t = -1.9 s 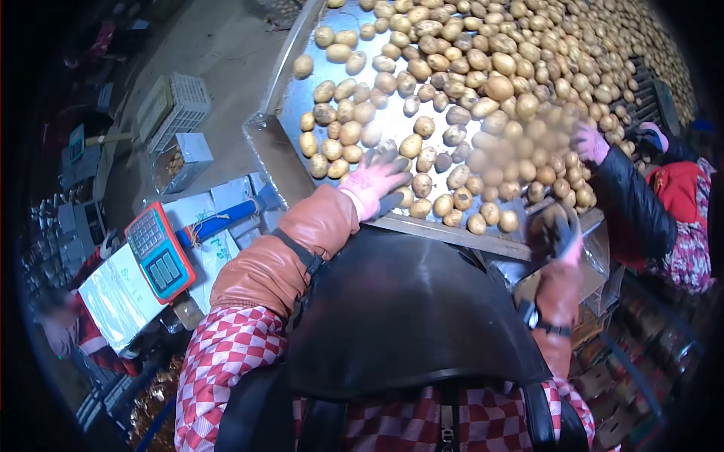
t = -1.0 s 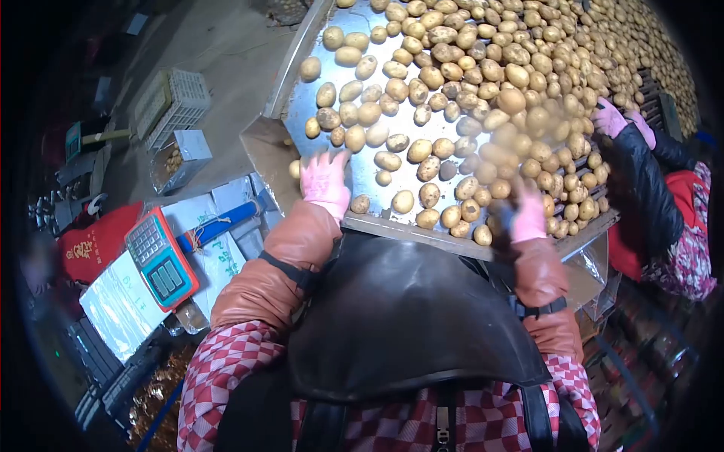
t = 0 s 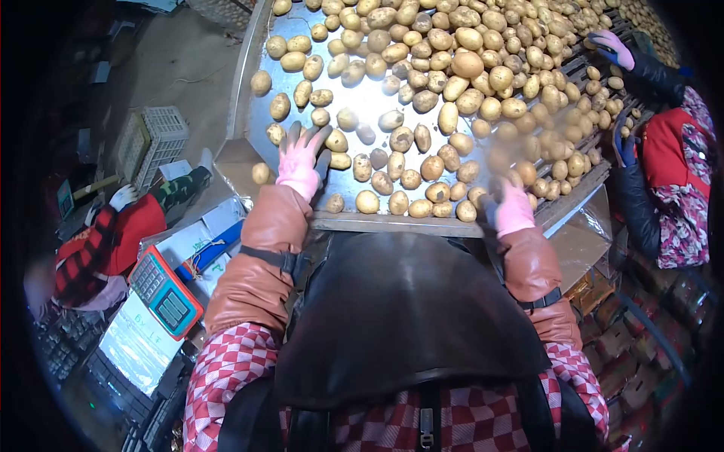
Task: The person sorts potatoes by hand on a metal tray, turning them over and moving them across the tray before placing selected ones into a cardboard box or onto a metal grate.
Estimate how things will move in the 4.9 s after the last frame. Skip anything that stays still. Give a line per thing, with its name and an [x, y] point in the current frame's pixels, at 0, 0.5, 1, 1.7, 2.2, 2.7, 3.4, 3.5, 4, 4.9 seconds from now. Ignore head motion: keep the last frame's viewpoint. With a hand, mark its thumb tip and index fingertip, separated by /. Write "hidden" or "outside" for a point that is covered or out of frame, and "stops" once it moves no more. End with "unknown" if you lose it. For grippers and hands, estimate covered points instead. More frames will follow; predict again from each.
dark brown potato: [378, 158] [378, 158] [378, 158] [453, 179] [495, 193] [533, 200] hidden hidden hidden hidden
blemished oval potato: [422, 138] [422, 138] [422, 138] [422, 138] [475, 196] [495, 202] [521, 320] hidden hidden hidden
orange-tinted potato: hidden hidden hidden hidden [524, 171] [524, 171] [524, 171] [524, 171] [524, 171] [525, 194]
left hand: [332, 155]/[334, 128] [334, 175]/[331, 162] [353, 130]/[343, 124] [389, 139]/[379, 130] [415, 162]/[426, 135] [411, 185]/[419, 158] [437, 145]/[444, 122] [433, 149]/[444, 125] [384, 187]/[398, 159] [378, 194]/[378, 161]
right hand: [486, 196]/[496, 176] [450, 168]/[449, 145] [448, 175]/[442, 159] [459, 189]/[469, 178] [489, 160]/[455, 154] [506, 172]/[479, 161] [521, 302]/[520, 290] [522, 321]/[524, 311] [533, 199]/[549, 187] [458, 145]/[452, 122]

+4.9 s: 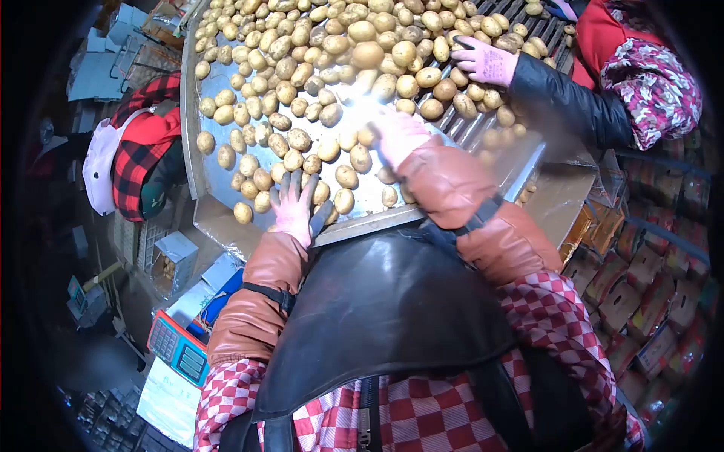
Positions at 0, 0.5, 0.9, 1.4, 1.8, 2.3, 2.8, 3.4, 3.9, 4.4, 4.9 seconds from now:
orange-tinted potato: [479, 154] [486, 167] [562, 223] [547, 227] [530, 221] stops
large tan oval potato: hidden hidden hidden hidden hidden hidden hidden hidden [306, 150] [427, 132] [497, 146]
left hand: [329, 205]/[318, 175] [326, 199]/[322, 172] [330, 193]/[323, 171] [331, 190]/[322, 169] [325, 196]/[319, 169] [314, 206]/[310, 188] [321, 239]/[336, 214] [241, 197]/[237, 183] [307, 167]/[301, 144] [328, 156]/[312, 124] [332, 161]/[316, 127]
right hand: [383, 132]/[371, 114] [503, 160]/[480, 161] [562, 228]/[570, 208] [568, 225]/[561, 215] [586, 210]/[585, 196] [408, 151]/[402, 142] [349, 143]/[336, 126] [356, 159]/[347, 143] [320, 169]/[317, 137] [407, 150]/[421, 115] [474, 153]/[505, 127]

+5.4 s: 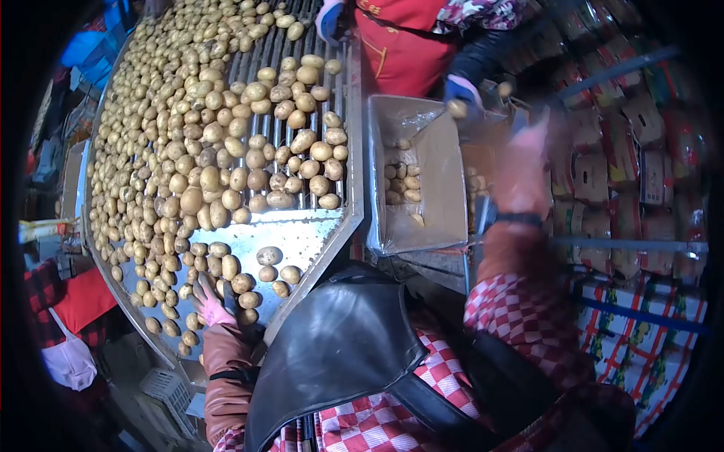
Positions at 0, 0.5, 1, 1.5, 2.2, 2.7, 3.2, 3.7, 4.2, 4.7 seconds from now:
pale oval potato: hidden hidden hidden [204, 267] [208, 254] [315, 212] [425, 175] hidden hidden hidden
left hand: [227, 286]/[203, 274] [258, 305]/[234, 283] [229, 333]/[207, 326] [161, 280]/[144, 273] [220, 330]/[207, 318] [252, 275]/[245, 254] [194, 294]/[176, 282] [241, 352]/[226, 334] [224, 357]/[210, 343] [189, 301]/[184, 295]
right hand: [527, 109]/[551, 106] [262, 240]/[252, 226] [213, 262]/[199, 242] [228, 276]/[219, 268] [218, 263]/[209, 243] [316, 226]/[317, 207] [413, 177]/[399, 164] [277, 226]/[276, 220] [249, 269]/[247, 264] [235, 265]/[231, 263]

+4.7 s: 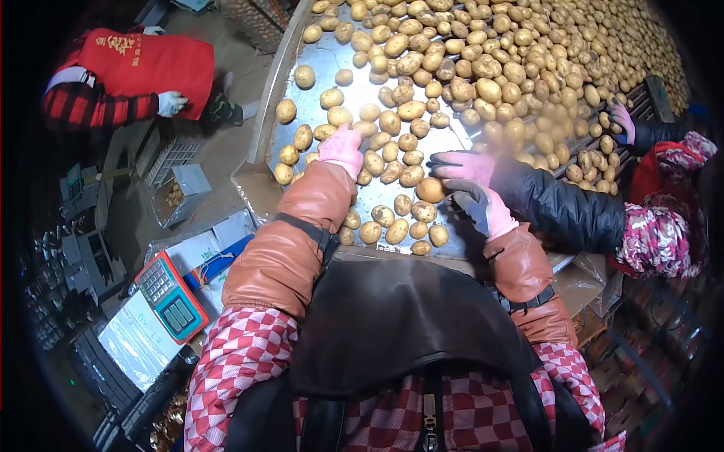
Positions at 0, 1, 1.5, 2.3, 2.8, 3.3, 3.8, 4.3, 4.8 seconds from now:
large round potato: [431, 190] [464, 164] [534, 226] [603, 348] hidden hidden hidden hidden hidden
left hand: [363, 146]/[362, 136] [452, 182]/[458, 152] [427, 224]/[434, 183] [420, 211]/[431, 176] [406, 238]/[414, 208] [354, 209]/[347, 189] [377, 170]/[382, 141] [327, 126]/[315, 99] [365, 229]/[382, 208]
right hand: [458, 199]/[451, 190] [463, 173]/[464, 148] [538, 237]/[528, 216] [568, 341]/[581, 334] [530, 246]/[515, 235] [428, 213]/[429, 193] [421, 206]/[413, 186] [440, 190]/[434, 175] [442, 200]/[436, 184]

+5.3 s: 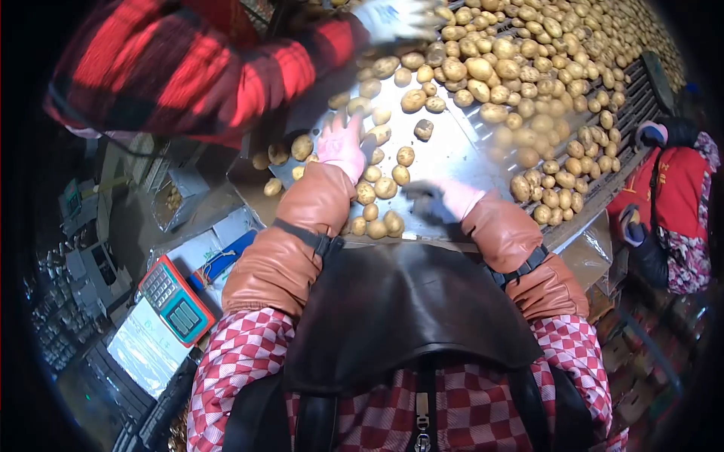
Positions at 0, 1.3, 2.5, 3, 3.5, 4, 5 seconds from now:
left hand: [372, 137]/[364, 112] [365, 121]/[378, 104] [412, 182]/[418, 157] [342, 187]/[341, 165] [327, 200]/[326, 178] [394, 196]/[402, 172] [418, 227]/[426, 197]
right hand: [424, 200]/[416, 179] [438, 140]/[438, 113] [461, 206]/[464, 188] [469, 175]/[462, 165] [393, 141]/[390, 122] [576, 269]/[569, 255] [421, 216]/[422, 201]

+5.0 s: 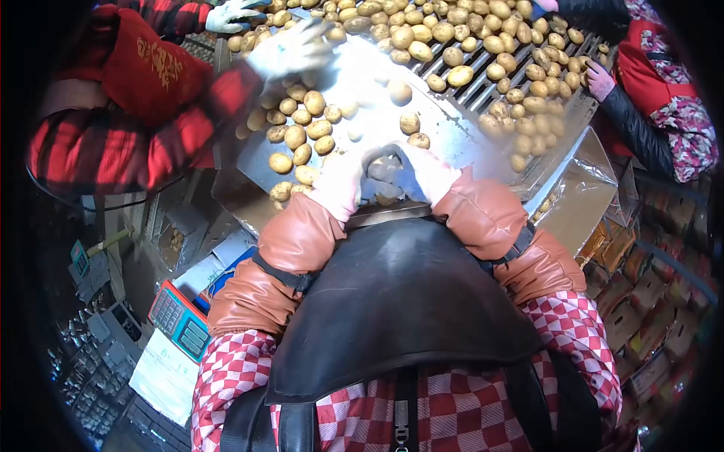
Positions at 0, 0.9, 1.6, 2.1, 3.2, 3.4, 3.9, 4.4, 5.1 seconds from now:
handful of small potatoes: [385, 175] [383, 164] [423, 171] [438, 157] [502, 228] [535, 308] hidden hidden hidden
brown-spotted potato: hidden hidden hidden [460, 171] [460, 171] [460, 171] [460, 171] [506, 176] [563, 185]
left hand: [383, 181]/[383, 150] [369, 142]/[401, 155] [384, 128]/[373, 108] [339, 150]/[336, 136] [406, 155]/[417, 131] [368, 150]/[366, 127] [353, 160]/[348, 132] [365, 187]/[355, 154] [350, 178]/[339, 148]
right hand: [380, 168]/[381, 157] [397, 162]/[383, 143] [416, 147]/[396, 143] [447, 128]/[428, 127] [520, 211]/[496, 216] [552, 283]/[543, 278] [482, 170]/[487, 154] [468, 134]/[465, 118] [548, 180]/[531, 175]

